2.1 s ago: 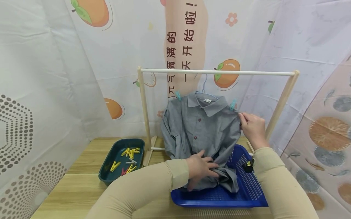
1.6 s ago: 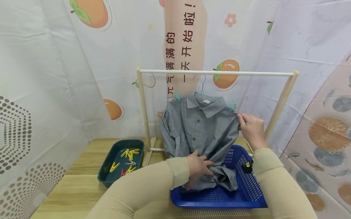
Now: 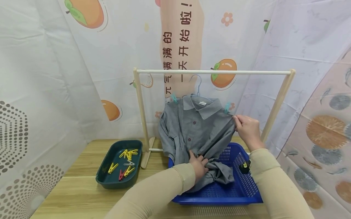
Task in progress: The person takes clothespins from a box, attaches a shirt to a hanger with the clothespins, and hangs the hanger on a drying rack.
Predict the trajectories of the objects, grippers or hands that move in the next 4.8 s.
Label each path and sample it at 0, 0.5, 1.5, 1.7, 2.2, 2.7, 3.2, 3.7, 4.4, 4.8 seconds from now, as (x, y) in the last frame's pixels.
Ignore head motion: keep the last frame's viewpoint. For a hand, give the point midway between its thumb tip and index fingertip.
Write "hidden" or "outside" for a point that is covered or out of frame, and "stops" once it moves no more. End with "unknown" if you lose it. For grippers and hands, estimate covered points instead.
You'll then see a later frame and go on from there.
grey shirt pinned to a hanger: (198, 137) (198, 137) (198, 133) (198, 132) (200, 132) (201, 131) stops
left hand: (200, 179) (200, 177) (202, 165) (201, 163) (200, 158) (199, 154) (198, 148) (196, 141) (193, 140) (189, 140)

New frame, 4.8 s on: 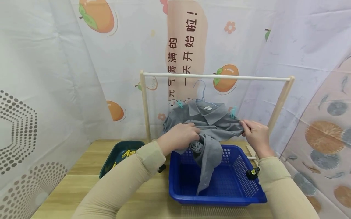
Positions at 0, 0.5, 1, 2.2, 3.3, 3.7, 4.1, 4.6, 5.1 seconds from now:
grey shirt pinned to a hanger: (203, 131) (200, 130) (193, 130) (178, 131) (172, 134) (173, 137) (173, 141) (173, 148) (173, 148)
left hand: (192, 141) (185, 140) (175, 141) (140, 139) (133, 145) (141, 154) (143, 165) (144, 169) (144, 162)
right hand: (241, 122) (237, 124) (232, 125) (216, 123) (210, 123) (211, 123) (213, 122) stops

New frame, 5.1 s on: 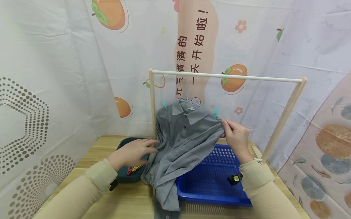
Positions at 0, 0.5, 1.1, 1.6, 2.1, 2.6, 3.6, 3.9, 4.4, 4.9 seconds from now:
left hand: (150, 160) (149, 144) (144, 122) (137, 109) (137, 106) (141, 108) (151, 109) stops

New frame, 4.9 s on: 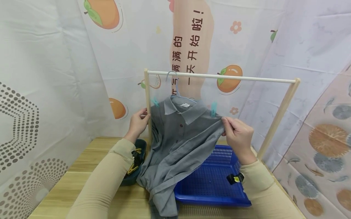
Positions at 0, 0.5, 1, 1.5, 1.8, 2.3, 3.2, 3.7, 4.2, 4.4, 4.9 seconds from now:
grey shirt pinned to a hanger: (177, 145) (177, 140) (177, 136) (173, 139) (171, 140) (169, 145) (164, 147) (165, 146) (167, 147) stops
left hand: (147, 111) (146, 111) (147, 111) (147, 111) (146, 111) (146, 111) (146, 112) (146, 113) (146, 115) (143, 116) (139, 115)
right hand: (222, 119) (224, 108) (220, 102) (213, 104) (209, 107) (200, 115) (188, 129) (192, 127) (196, 124) (198, 123) (206, 119)

